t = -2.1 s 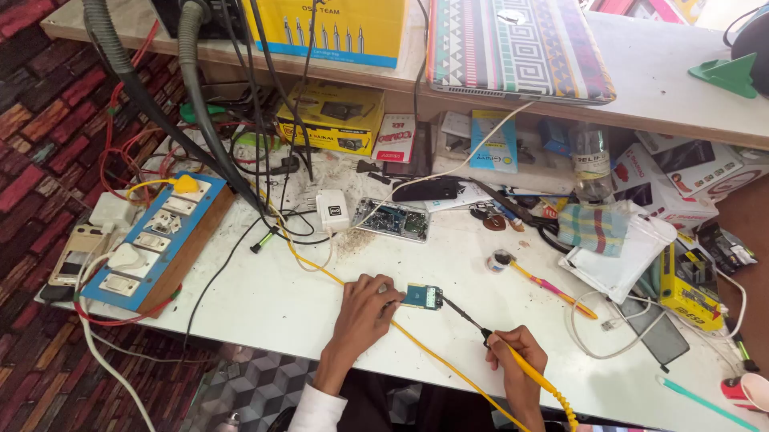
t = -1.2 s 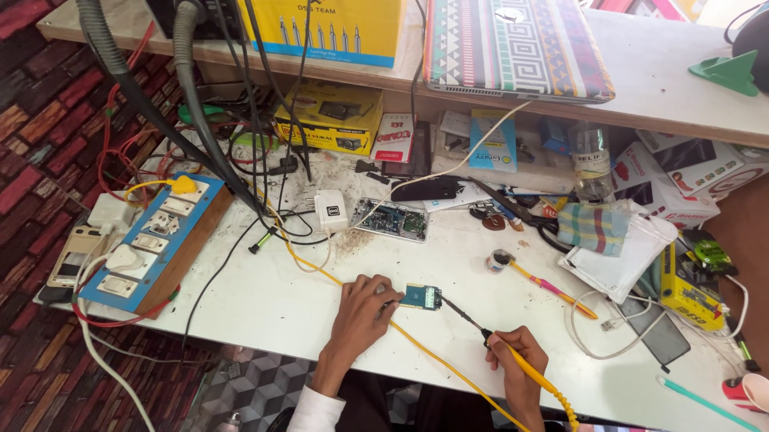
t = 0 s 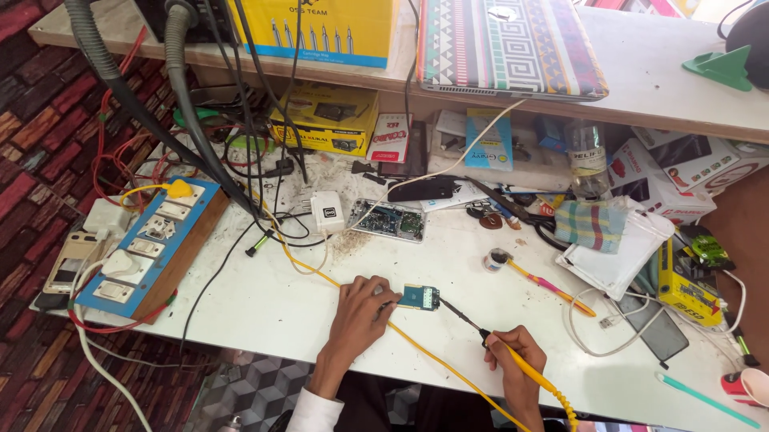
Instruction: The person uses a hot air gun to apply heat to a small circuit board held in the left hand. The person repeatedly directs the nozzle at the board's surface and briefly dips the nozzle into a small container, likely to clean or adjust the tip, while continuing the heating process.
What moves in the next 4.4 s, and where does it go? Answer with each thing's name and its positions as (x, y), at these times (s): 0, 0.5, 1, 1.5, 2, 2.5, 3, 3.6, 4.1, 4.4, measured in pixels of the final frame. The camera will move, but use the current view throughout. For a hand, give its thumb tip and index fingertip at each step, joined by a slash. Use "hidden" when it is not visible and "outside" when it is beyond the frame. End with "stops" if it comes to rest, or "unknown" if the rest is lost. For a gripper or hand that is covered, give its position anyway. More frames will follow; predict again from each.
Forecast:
yellow-handled soldering iron: (491, 338) (490, 338) (491, 338) (490, 331) (489, 336) (489, 339) (481, 342) (466, 359) (478, 352) (483, 350)
right hand: (493, 336)/(491, 341) (491, 336)/(489, 342) (492, 336)/(492, 341) (490, 328)/(491, 334) (486, 333)/(487, 338) (488, 336)/(490, 342) (476, 340)/(480, 343) (460, 361)/(469, 364) (477, 355)/(477, 357) (484, 349)/(483, 353)

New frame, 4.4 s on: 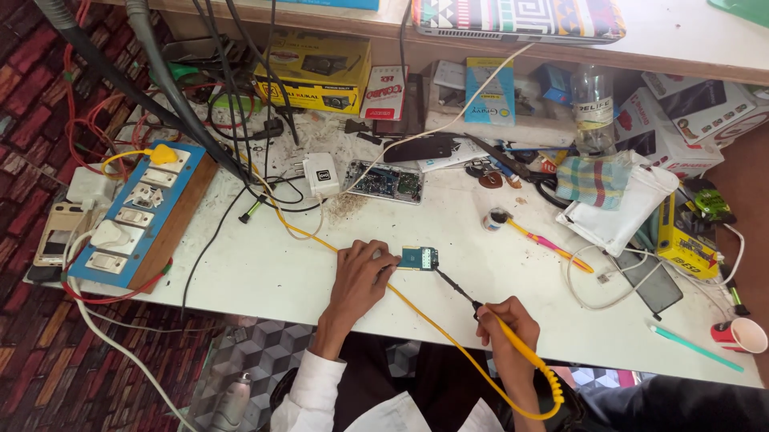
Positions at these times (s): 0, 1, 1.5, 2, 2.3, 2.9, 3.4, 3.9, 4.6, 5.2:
yellow-handled soldering iron: (483, 311) (484, 304) (482, 303) (480, 298) (480, 296) (485, 283) (480, 291) (481, 297) (488, 289) (484, 274)
right hand: (483, 310)/(482, 314) (483, 302)/(484, 307) (483, 301)/(482, 305) (478, 297)/(479, 302) (478, 296)/(477, 300) (483, 279)/(484, 291) (476, 288)/(479, 297) (479, 296)/(479, 304) (487, 285)/(485, 296) (481, 277)/(484, 282)

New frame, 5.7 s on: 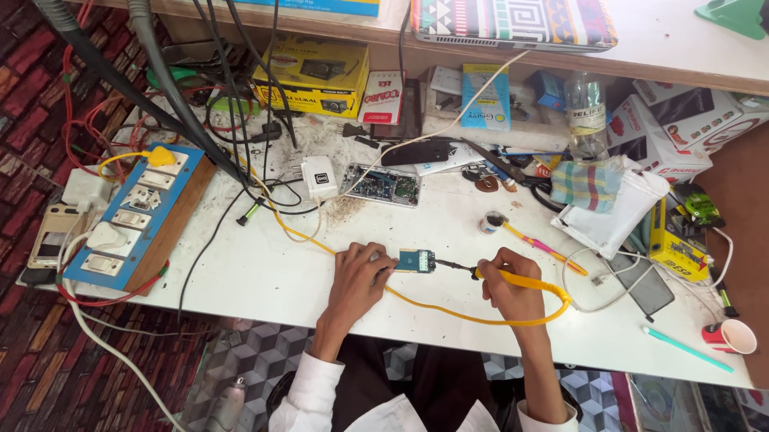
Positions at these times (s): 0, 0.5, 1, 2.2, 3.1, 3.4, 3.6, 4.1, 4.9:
yellow-handled soldering iron: (482, 272) (481, 268) (477, 275) (476, 297) (478, 301) (480, 293) (482, 287) (476, 281) (482, 279)
right hand: (482, 264)/(487, 281) (476, 263)/(483, 278) (472, 270)/(478, 284) (471, 294)/(478, 304) (477, 298)/(480, 309) (476, 293)/(480, 301) (481, 281)/(484, 297) (471, 278)/(481, 292) (480, 269)/(482, 288)

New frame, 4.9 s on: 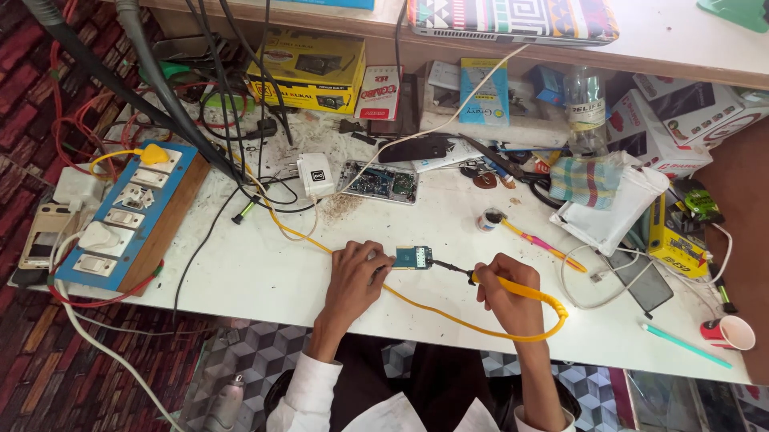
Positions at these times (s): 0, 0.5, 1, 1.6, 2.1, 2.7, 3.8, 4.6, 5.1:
yellow-handled soldering iron: (482, 277) (481, 278) (484, 274) (484, 275) (478, 280) (475, 292) (481, 273) stops
right hand: (480, 267)/(481, 286) (476, 278)/(479, 283) (483, 267)/(487, 283) (481, 269)/(485, 283) (471, 278)/(476, 287) (470, 287)/(473, 294) (478, 271)/(485, 284) (478, 279)/(485, 292) (483, 276)/(484, 283)

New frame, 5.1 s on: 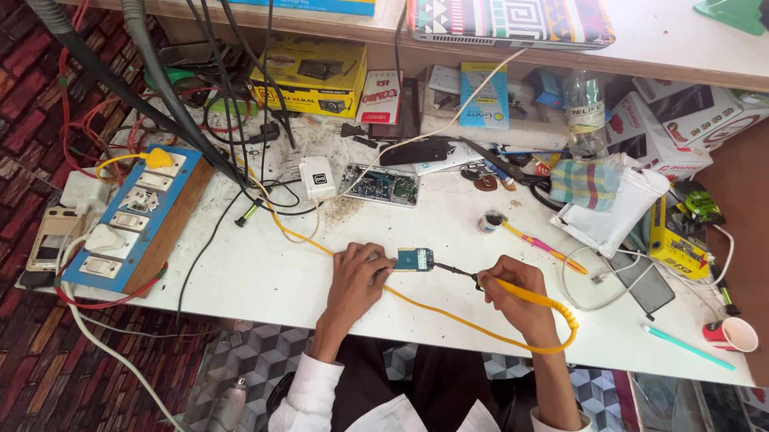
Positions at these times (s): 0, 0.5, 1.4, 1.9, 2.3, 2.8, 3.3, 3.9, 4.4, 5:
yellow-handled soldering iron: (484, 278) (480, 294) (471, 310) (472, 318) (538, 266) (521, 250) (519, 248) (518, 224) (520, 234) (508, 226)
small round flux container: (491, 222) (491, 222) (491, 222) (491, 222) (491, 222) (491, 222) (491, 222) (491, 222) (483, 219) (469, 223)
right hand: (484, 278)/(485, 285) (477, 292)/(481, 298) (468, 308)/(472, 313) (471, 314)/(473, 316) (538, 262)/(539, 271) (518, 245)/(523, 255) (512, 242)/(520, 250) (515, 217)/(524, 225) (519, 229)/(526, 237) (506, 222)/(513, 227)

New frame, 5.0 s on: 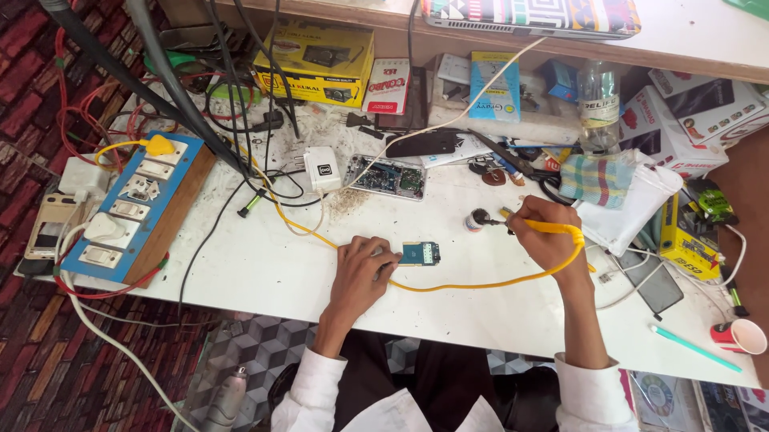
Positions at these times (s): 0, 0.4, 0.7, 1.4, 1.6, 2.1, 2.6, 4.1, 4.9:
yellow-handled soldering iron: (518, 223) (530, 231) (534, 273) (490, 305) (489, 304) (486, 302) (489, 300) (488, 283) (489, 284)
right hand: (516, 220)/(523, 225) (528, 227)/(534, 232) (533, 270)/(531, 275) (491, 300)/(487, 305) (490, 300)/(486, 305) (484, 299)/(484, 306) (490, 295)/(486, 304) (489, 279)/(487, 290) (491, 281)/(488, 289)

